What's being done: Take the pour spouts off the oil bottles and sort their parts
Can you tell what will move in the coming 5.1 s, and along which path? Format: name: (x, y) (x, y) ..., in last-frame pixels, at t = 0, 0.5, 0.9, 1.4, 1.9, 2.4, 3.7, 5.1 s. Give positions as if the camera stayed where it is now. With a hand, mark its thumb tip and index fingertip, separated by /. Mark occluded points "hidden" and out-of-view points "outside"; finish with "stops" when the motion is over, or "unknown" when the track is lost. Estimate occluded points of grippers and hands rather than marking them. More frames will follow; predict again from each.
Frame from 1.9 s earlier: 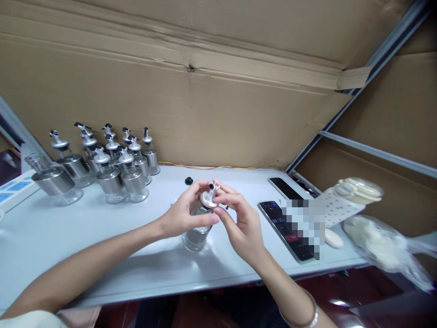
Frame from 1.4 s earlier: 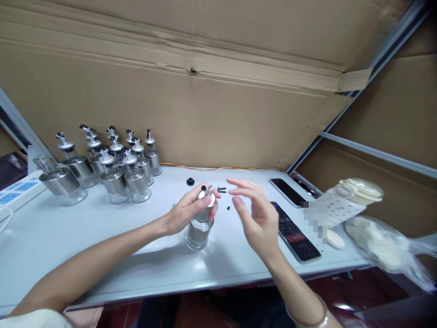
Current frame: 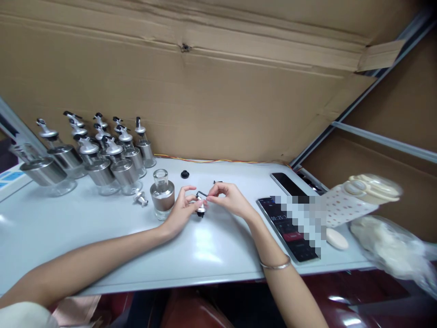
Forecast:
silver pour spout: (201, 208) (200, 208) (200, 207) (200, 208) (200, 209) (200, 212) (149, 167) (154, 158)
black spout lever: (202, 194) (202, 194) (201, 196) (201, 195) (199, 198) (200, 202) (152, 159) hidden
left hand: (204, 200)/(196, 191) (204, 200)/(199, 191) (204, 200)/(198, 192) (204, 199)/(197, 192) (203, 199)/(194, 197) (204, 203)/(195, 200) (159, 174)/(163, 153) (163, 166)/(162, 158)
right hand: (207, 198)/(210, 199) (205, 200)/(209, 201) (204, 201)/(202, 199) (204, 200)/(204, 201) (201, 204)/(205, 205) (203, 207)/(205, 211) (266, 178)/(279, 176) (265, 180)/(294, 173)

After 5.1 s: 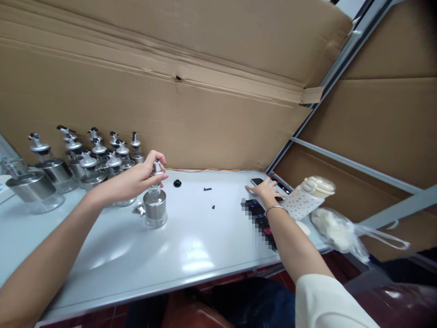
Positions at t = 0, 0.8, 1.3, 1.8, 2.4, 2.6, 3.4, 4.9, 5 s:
glass oil bottle with steel sleeve: (155, 207) (155, 207) (155, 207) (155, 207) (155, 207) (155, 207) (155, 207) (176, 210) (175, 210)
silver pour spout: (157, 169) (154, 171) (159, 176) (166, 174) (165, 175) (165, 176) (170, 180) stops
black spout lever: hidden hidden hidden hidden (165, 167) (165, 167) (171, 171) stops
left hand: (165, 175)/(163, 169) (162, 178)/(160, 173) (165, 186)/(163, 179) (172, 172)/(169, 169) (172, 172)/(168, 168) (174, 174)/(169, 169) (179, 177)/(177, 181) (177, 182)/(178, 181) (176, 182)/(177, 181)

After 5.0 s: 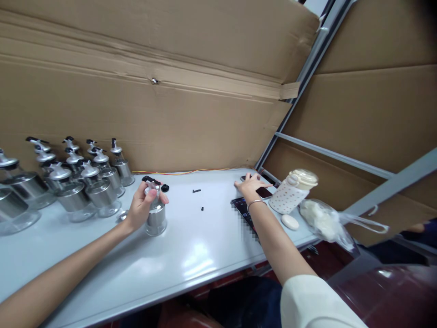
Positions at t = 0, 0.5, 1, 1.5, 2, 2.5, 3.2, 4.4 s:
glass oil bottle with steel sleeve: (156, 217) (156, 217) (155, 218) (157, 218) (165, 221) (165, 218) (168, 225) (30, 210)
silver pour spout: (151, 189) (150, 190) (153, 191) (154, 190) (165, 192) (167, 189) (172, 185) (18, 174)
black spout lever: (152, 179) (151, 181) (153, 184) (155, 182) (164, 184) (166, 181) (170, 175) hidden
left hand: (156, 187)/(159, 186) (156, 187)/(158, 186) (156, 189)/(159, 188) (165, 199)/(158, 191) (169, 209)/(159, 188) (174, 213)/(166, 181) (177, 215)/(171, 187) (39, 188)/(29, 169)
right hand: (237, 181)/(250, 177) (237, 181)/(250, 177) (237, 181)/(247, 178) (218, 172)/(221, 163) (157, 207)/(160, 189) (159, 198)/(161, 184) (168, 193)/(168, 189) (183, 180)/(183, 176)

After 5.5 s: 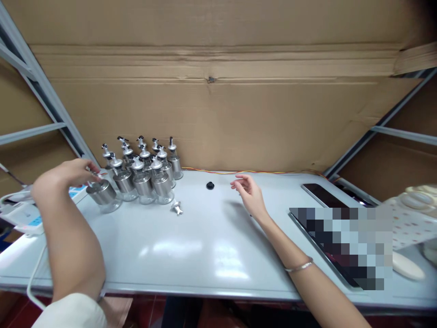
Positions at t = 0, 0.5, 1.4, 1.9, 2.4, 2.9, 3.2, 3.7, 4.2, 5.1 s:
silver pour spout: (178, 209) (178, 209) (215, 222) (239, 230) (231, 205) (230, 208) (230, 209) (229, 207) stops
small black spout tip cap: (251, 215) (251, 215) (251, 215) (251, 215) (251, 215) (251, 215) (251, 215) (251, 214) (239, 200) (231, 200)
right hand: (236, 182)/(236, 178) (245, 178)/(245, 176) (246, 182)/(245, 177) (243, 184)/(240, 182) (233, 201)/(229, 200) (232, 206)/(230, 203) (245, 205)/(246, 204) (255, 217)/(252, 214) (240, 203)/(243, 200) (233, 205)/(230, 202)

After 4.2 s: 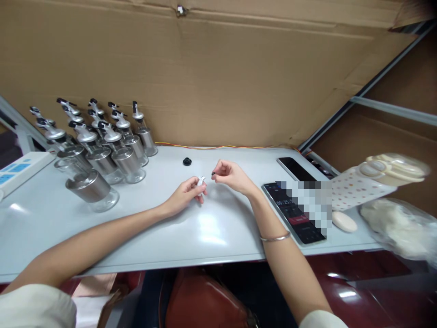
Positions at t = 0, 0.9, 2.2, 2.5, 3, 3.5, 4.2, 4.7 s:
silver pour spout: (201, 182) (201, 181) (200, 181) (202, 183) (205, 189) (206, 191) (205, 192) (202, 187)
small black spout tip cap: (213, 175) (204, 175) (205, 174) (207, 177) (211, 183) (213, 188) (210, 187) (203, 178)
left hand: (208, 185)/(205, 188) (207, 186)/(205, 188) (206, 185)/(204, 187) (208, 190)/(208, 189) (211, 199)/(211, 196) (211, 203)/(213, 198) (212, 204)/(209, 199) (210, 194)/(201, 189)
right hand: (213, 178)/(216, 174) (205, 181)/(203, 177) (207, 176)/(199, 174) (208, 178)/(199, 177) (212, 185)/(203, 183) (214, 190)/(206, 187) (211, 190)/(211, 190) (219, 171)/(216, 171)

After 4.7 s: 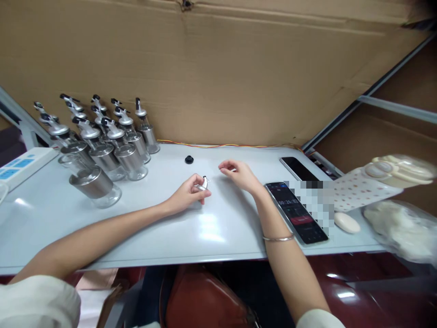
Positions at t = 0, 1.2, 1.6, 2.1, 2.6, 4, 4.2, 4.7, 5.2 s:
silver pour spout: (203, 185) (199, 187) (202, 188) (203, 187) (201, 187) (197, 186) (197, 184) (206, 172) (217, 167)
black spout lever: (224, 169) (220, 175) (218, 181) (208, 182) (208, 184) (200, 178) (200, 178) (207, 164) (227, 166)
left hand: (212, 192)/(203, 188) (203, 178)/(199, 183) (205, 180)/(203, 184) (208, 184)/(203, 184) (206, 183)/(201, 177) (201, 178)/(194, 177) (200, 176)/(193, 176) (192, 163)/(192, 158) (191, 168)/(190, 164)
right hand: (221, 170)/(218, 169) (225, 179)/(217, 176) (217, 177)/(215, 178) (206, 179)/(205, 177) (203, 180)/(205, 180) (198, 191)/(200, 184) (198, 189)/(203, 185) (206, 180)/(205, 167) (210, 169)/(215, 165)

